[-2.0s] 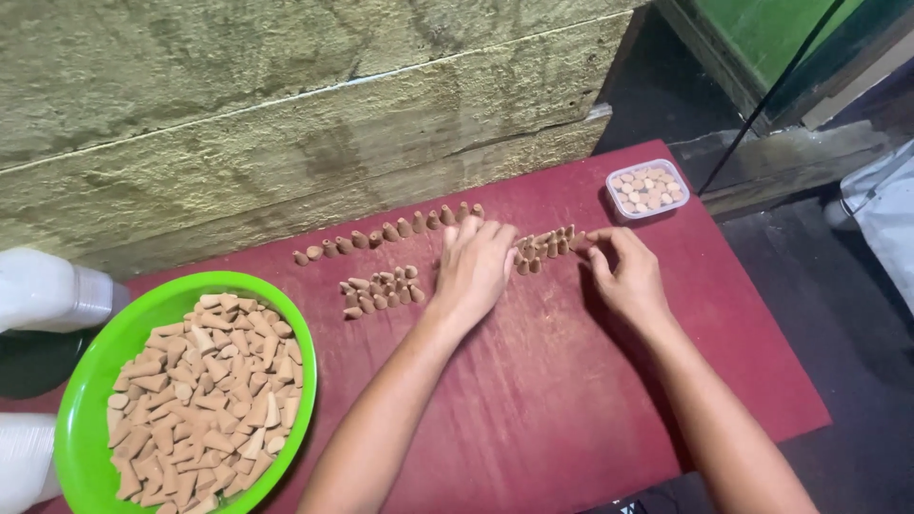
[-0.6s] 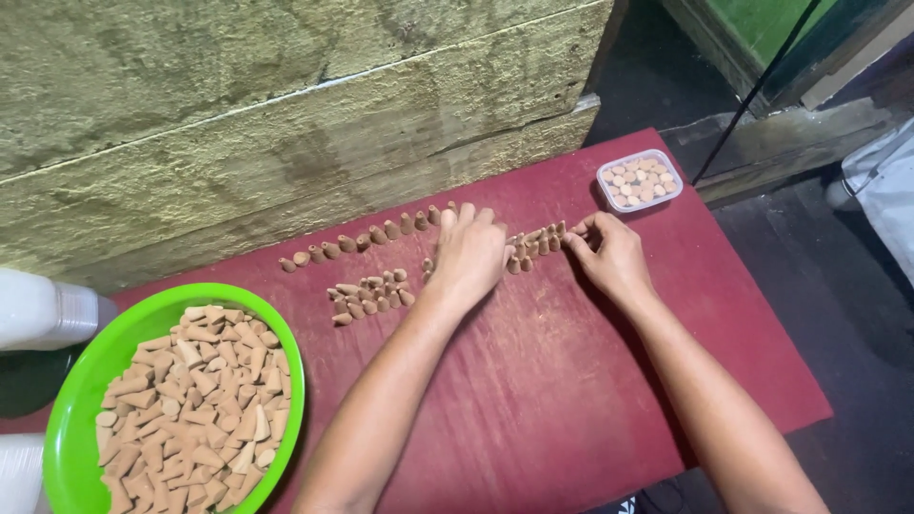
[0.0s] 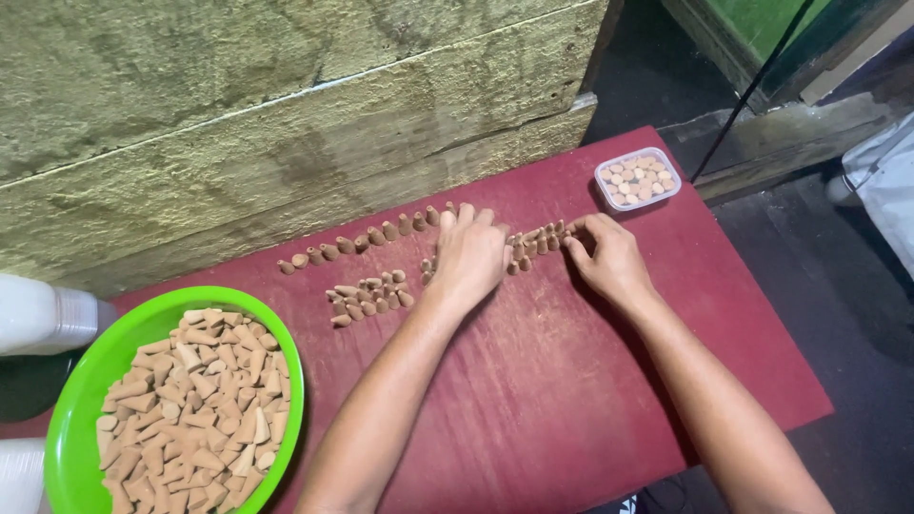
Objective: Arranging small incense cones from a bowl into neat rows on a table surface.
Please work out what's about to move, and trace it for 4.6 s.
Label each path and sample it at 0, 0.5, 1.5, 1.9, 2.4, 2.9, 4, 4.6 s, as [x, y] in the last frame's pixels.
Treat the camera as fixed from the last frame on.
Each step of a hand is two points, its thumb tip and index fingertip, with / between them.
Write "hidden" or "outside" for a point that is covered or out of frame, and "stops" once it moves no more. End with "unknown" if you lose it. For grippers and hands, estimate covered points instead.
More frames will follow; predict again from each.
left hand: [505, 254]/[499, 244] [504, 243]/[498, 240] [507, 252]/[508, 251] [504, 246]/[498, 246] [513, 238]/[503, 243] [478, 244]/[460, 275] [375, 480]/[372, 441] [375, 479]/[374, 439]
right hand: [567, 243]/[568, 232] [568, 243]/[568, 231] [588, 245]/[585, 232] [590, 247]/[586, 232] [592, 247]/[588, 236] [592, 240]/[598, 257] [509, 375]/[503, 358] [510, 373]/[506, 355]

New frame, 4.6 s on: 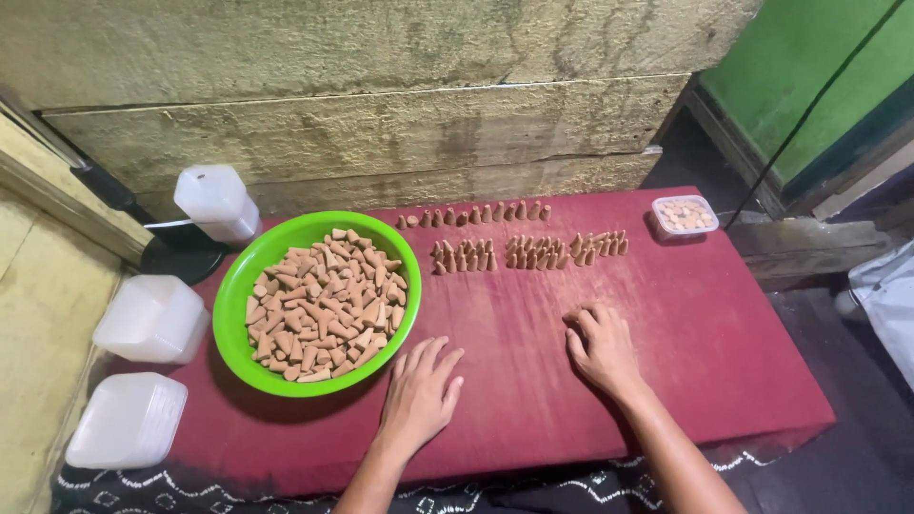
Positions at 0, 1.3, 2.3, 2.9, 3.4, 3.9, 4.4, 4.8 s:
left hand: [458, 380]/[461, 351] [258, 326]/[252, 297] [268, 338]/[264, 300] [270, 305]/[253, 284] [257, 306]/[258, 289] [252, 311]/[249, 291] [263, 315]/[258, 295] [263, 318]/[262, 297]
right hand: [570, 332]/[567, 319] [290, 317]/[291, 294] [335, 287]/[306, 259] [301, 351]/[277, 321] [338, 279]/[323, 256] [337, 326]/[332, 306] [315, 303]/[318, 296] [367, 264]/[359, 247]

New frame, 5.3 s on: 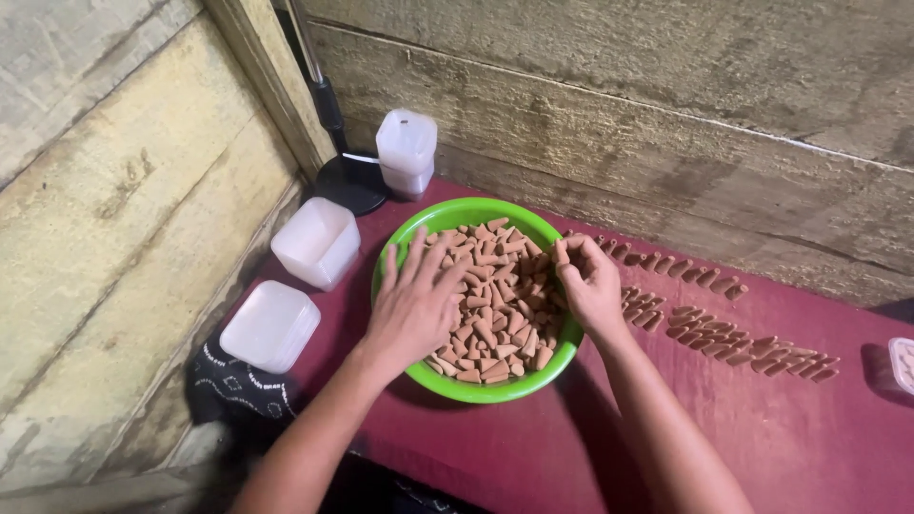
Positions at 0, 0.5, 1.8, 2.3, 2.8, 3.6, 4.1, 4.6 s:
small brown incense cone: [561, 253] [557, 254] [562, 252] [598, 329] [763, 418] [832, 391] [807, 379] [810, 378]
small brown incense cone: hidden hidden [471, 276] [531, 363] [709, 381] hidden hidden hidden
left hand: [449, 296]/[468, 265] [467, 296]/[473, 291] [459, 276]/[452, 267] [526, 364]/[529, 347] [702, 389]/[711, 380] [812, 379]/[812, 377] [799, 378]/[792, 371] [795, 380]/[798, 367]
right hand: [561, 255]/[552, 250] [556, 255]/[548, 249] [562, 253]/[553, 245] [608, 334]/[597, 329] [760, 424]/[748, 419] [837, 393]/[836, 386] [806, 384]/[807, 373] [809, 384]/[817, 370]

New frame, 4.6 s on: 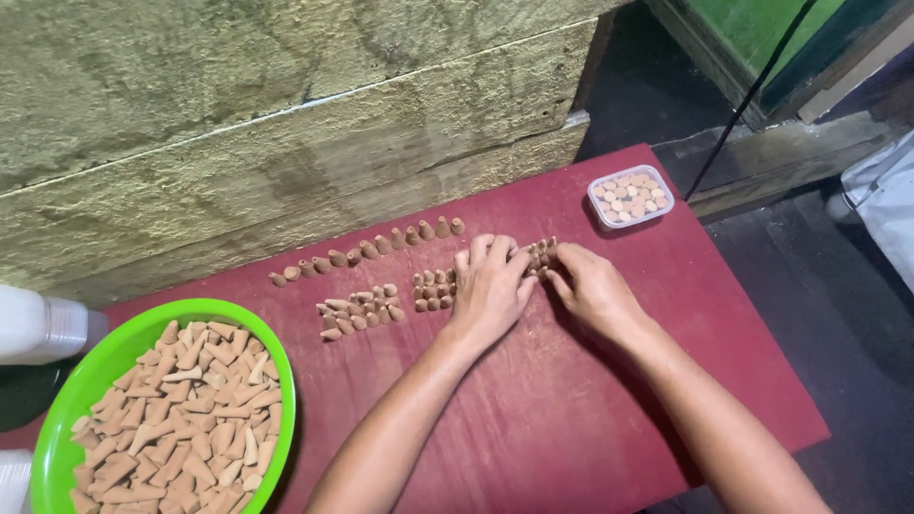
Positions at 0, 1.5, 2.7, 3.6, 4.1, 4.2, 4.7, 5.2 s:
left hand: [532, 283]/[526, 271] outside outside outside outside outside/[71, 513] [170, 426]/[159, 378] [195, 435]/[205, 402]
right hand: [546, 276]/[544, 261] outside/[154, 456] outside/[148, 509] outside/[102, 489] [151, 408]/[136, 393] [170, 393]/[165, 372] [258, 343]/[216, 328] [248, 344]/[232, 323]

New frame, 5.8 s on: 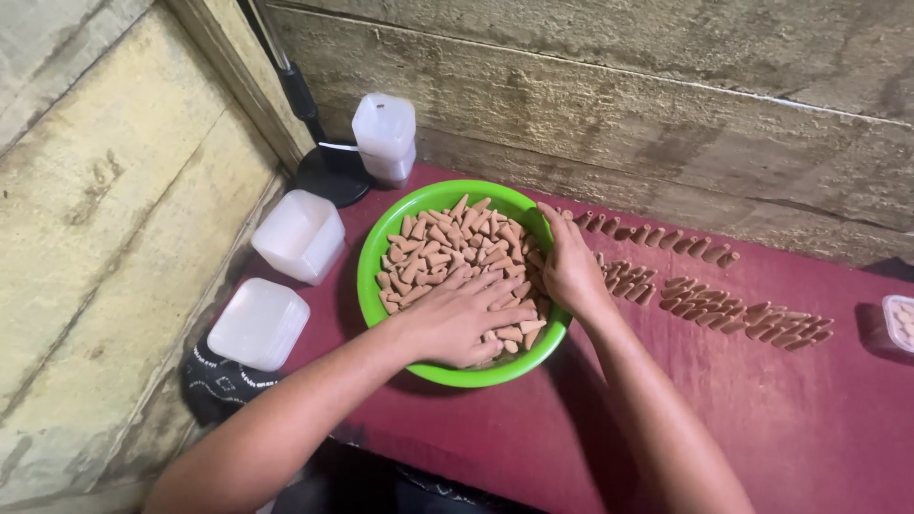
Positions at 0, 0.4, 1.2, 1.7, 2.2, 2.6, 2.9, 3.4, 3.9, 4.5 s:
left hand: [497, 342]/[530, 311] [488, 263]/[496, 222] [480, 275]/[485, 266] [510, 302]/[505, 259] [462, 263]/[463, 231] [504, 304]/[496, 276] [500, 356]/[511, 314] [435, 267]/[452, 232] [487, 231]/[481, 230] [436, 216]/[437, 211]

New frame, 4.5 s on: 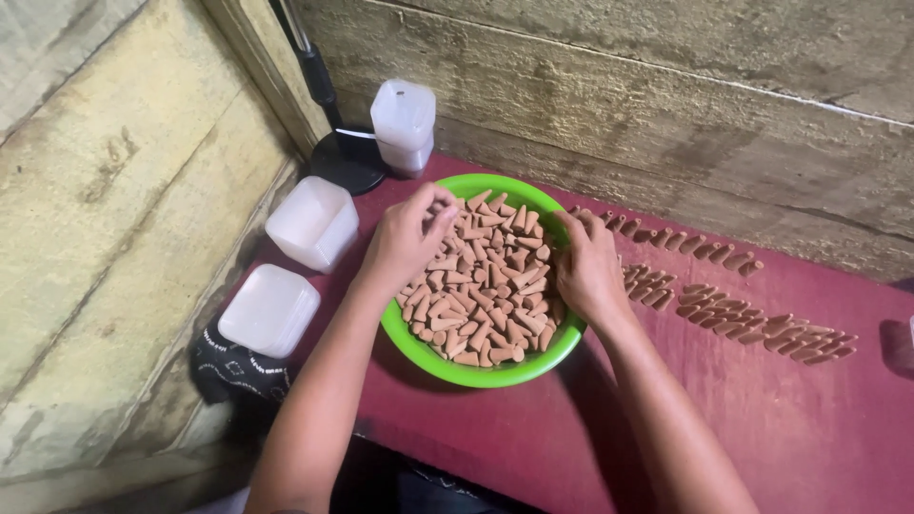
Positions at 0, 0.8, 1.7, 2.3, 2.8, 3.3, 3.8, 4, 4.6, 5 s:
small brown incense cone: [451, 204] [413, 229] [455, 256] [588, 348] [780, 387] hidden hidden hidden hidden hidden
small brown incense cone: hidden hidden [537, 301] [670, 376] [853, 428] [872, 385] [859, 369] [859, 366] stops
left hand: [454, 213]/[455, 208] [417, 236]/[418, 230] [455, 266]/[450, 244] [586, 358]/[588, 339] [774, 402]/[783, 386] [864, 382]/[863, 374] [845, 369]/[844, 361] [840, 367]/[839, 359] [842, 367]/[846, 356] [837, 362]/[840, 351]
right hand: [570, 254]/[556, 216] [472, 287]/[474, 270] [540, 317]/[536, 294] [676, 378]/[668, 363] [852, 434]/[853, 409] [885, 389]/[885, 378] [865, 373]/[867, 363] [862, 372]/[865, 363] stops

